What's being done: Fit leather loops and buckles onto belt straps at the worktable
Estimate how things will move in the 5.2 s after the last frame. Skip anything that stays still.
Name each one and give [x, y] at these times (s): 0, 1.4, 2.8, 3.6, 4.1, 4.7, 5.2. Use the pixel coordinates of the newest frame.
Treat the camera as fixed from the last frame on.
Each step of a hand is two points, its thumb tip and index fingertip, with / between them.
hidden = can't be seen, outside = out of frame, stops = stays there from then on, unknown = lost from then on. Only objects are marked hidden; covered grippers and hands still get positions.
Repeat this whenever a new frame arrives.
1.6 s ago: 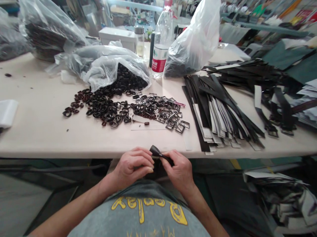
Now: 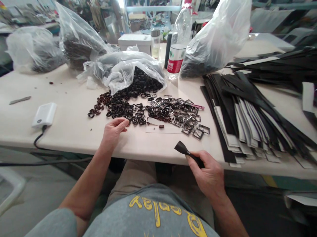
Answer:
black leather belt strap: [187, 152] [174, 181] [215, 169] [211, 161] [190, 171] [182, 172] [185, 168]
metal belt buckle: hidden hidden [199, 136] [197, 151] [186, 159] [182, 168] [186, 164]
black leather loop: [189, 153] [178, 182] hidden hidden hidden hidden hidden
left hand: [129, 122]/[128, 123] [171, 168]/[169, 170] [203, 142]/[199, 139] [193, 150]/[189, 149] [184, 157]/[178, 158] [181, 167]/[176, 166] [178, 159]/[179, 159]
right hand: [189, 156]/[189, 158] [179, 183]/[177, 183] [216, 172]/[209, 178] [210, 162]/[204, 163] [190, 176]/[184, 178] [183, 177]/[179, 180] [183, 170]/[178, 170]

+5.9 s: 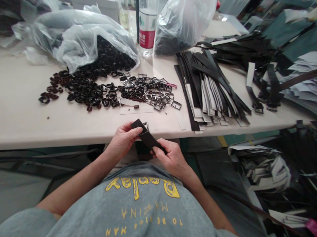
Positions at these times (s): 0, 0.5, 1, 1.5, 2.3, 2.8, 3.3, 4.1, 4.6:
black leather belt strap: [151, 140] [151, 138] [152, 138] [153, 138] [158, 145] [165, 159] [151, 111] [160, 103] [164, 97]
metal belt buckle: [145, 129] [152, 133] [153, 134] [155, 136] [149, 142] [149, 161] [147, 135] [160, 131] [165, 123]
black leather loop: hidden hidden hidden hidden hidden hidden [150, 115] [161, 103] [164, 100]
left hand: [142, 129]/[139, 127] [151, 134]/[150, 130] [151, 134]/[151, 129] [151, 136]/[152, 134] [147, 139]/[148, 131] [152, 162]/[158, 164] [149, 138]/[150, 141] [161, 134]/[159, 136] [125, 97]/[126, 96]
right hand: [155, 148]/[152, 152] [154, 145]/[152, 150] [155, 147]/[153, 151] [151, 143]/[152, 150] [152, 147]/[159, 156] [169, 157]/[178, 167] [155, 143]/[154, 138] [160, 122]/[152, 123] [163, 117]/[157, 120]

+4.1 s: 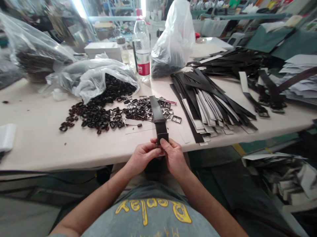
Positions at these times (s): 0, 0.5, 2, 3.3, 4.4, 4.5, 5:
black leather belt strap: [159, 120] [162, 115] [155, 116] [153, 117] [147, 122] [150, 121] [152, 120]
metal belt buckle: [162, 147] [166, 139] [159, 140] [157, 135] [155, 141] [156, 143] [158, 142]
black leather loop: [159, 121] [163, 118] [155, 120] [153, 117] [147, 125] [150, 123] [151, 122]
black leather loop: hidden hidden [128, 116] [142, 133] [150, 139] [152, 141] [154, 139]
left hand: [163, 150]/[162, 152] [129, 118]/[129, 117] [132, 119]/[129, 114] [141, 132]/[140, 132] [150, 142]/[151, 138] [151, 143]/[153, 139] [149, 141]/[149, 138]
right hand: [161, 139]/[154, 140] [163, 134]/[159, 136] [155, 135]/[151, 138] [151, 135]/[149, 132] [149, 144]/[147, 147] [150, 147]/[147, 146] [151, 141]/[149, 144]

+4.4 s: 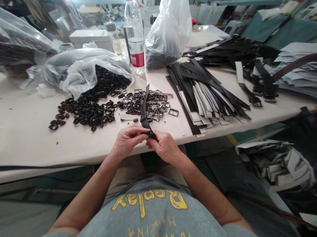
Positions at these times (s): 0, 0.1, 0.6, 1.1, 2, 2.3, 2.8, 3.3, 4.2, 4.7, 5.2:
black leather belt strap: [144, 116] [147, 115] [148, 114] [140, 123] [125, 122] [117, 117] [131, 119] [121, 119] [142, 125] [134, 125] [239, 67]
metal belt buckle: [153, 135] [154, 137] [156, 136] [157, 144] [152, 138] [147, 141] [152, 140] [149, 139] [160, 140] [164, 142] [263, 92]
black leather loop: [144, 119] [147, 117] [148, 116] [140, 123] [143, 133] [143, 133] [143, 132] [140, 134] [140, 139] [153, 138] hidden
black leather loop: [148, 133] [150, 135] [152, 133] [148, 136] [148, 135] hidden hidden hidden hidden [158, 138] hidden
left hand: [148, 136]/[149, 132] [150, 137]/[151, 133] [147, 135]/[147, 133] [131, 115]/[144, 120] [141, 128]/[147, 129] [146, 129]/[148, 131] [140, 129]/[142, 126] [141, 133]/[141, 132] [133, 135]/[144, 128] unknown
right hand: [147, 138]/[145, 141] [148, 141]/[145, 141] [149, 135]/[147, 139] [148, 142]/[149, 149] [144, 138]/[145, 143] [144, 140]/[142, 138] [143, 140]/[144, 141] [142, 139]/[144, 139] [142, 143]/[145, 148] [155, 143]/[161, 144] [257, 77]/[260, 76]

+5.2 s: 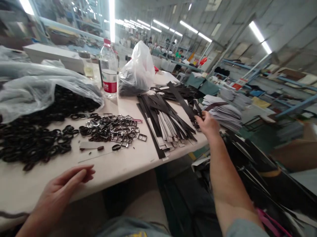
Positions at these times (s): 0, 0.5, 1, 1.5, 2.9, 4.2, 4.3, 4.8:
black leather belt strap: [184, 105] [187, 117] stops
black leather belt strap: hidden [162, 107] [161, 105] [162, 107] [118, 194] [134, 163] [132, 167] [129, 169]
metal belt buckle: [198, 122] [198, 130] stops
black leather loop: [116, 147] [116, 147] [116, 147] [116, 147] [116, 147] [120, 156] [121, 164] [119, 166]
right hand: [192, 115]/[194, 114] [168, 116]/[168, 113] [166, 114]/[168, 110] [166, 116]/[165, 116] [121, 191]/[122, 197] [135, 167]/[137, 171] [133, 170]/[136, 175] [131, 173]/[134, 178]

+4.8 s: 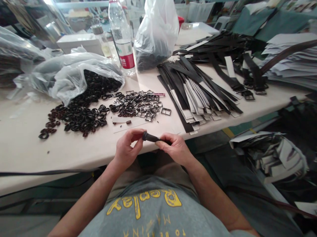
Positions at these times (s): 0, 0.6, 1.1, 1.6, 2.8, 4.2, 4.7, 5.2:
black leather belt strap: [155, 139] [154, 141] [153, 143] [145, 152] [143, 147] [152, 147] [159, 143] [163, 140]
black leather loop: [145, 136] [155, 142] [153, 144] [148, 152] [145, 148] hidden hidden hidden
left hand: [142, 139]/[143, 134] [143, 138]/[140, 135] [142, 136]/[141, 134] [144, 143]/[142, 146] [138, 140]/[143, 137] [114, 112]/[116, 111] [138, 119]/[140, 117] [156, 112]/[156, 114]
right hand: [156, 142]/[160, 147] [154, 144]/[156, 149] [153, 144]/[154, 149] [149, 153]/[149, 154] [153, 152]/[155, 159] [150, 150]/[150, 147] [156, 145]/[157, 142] [159, 145]/[162, 140]

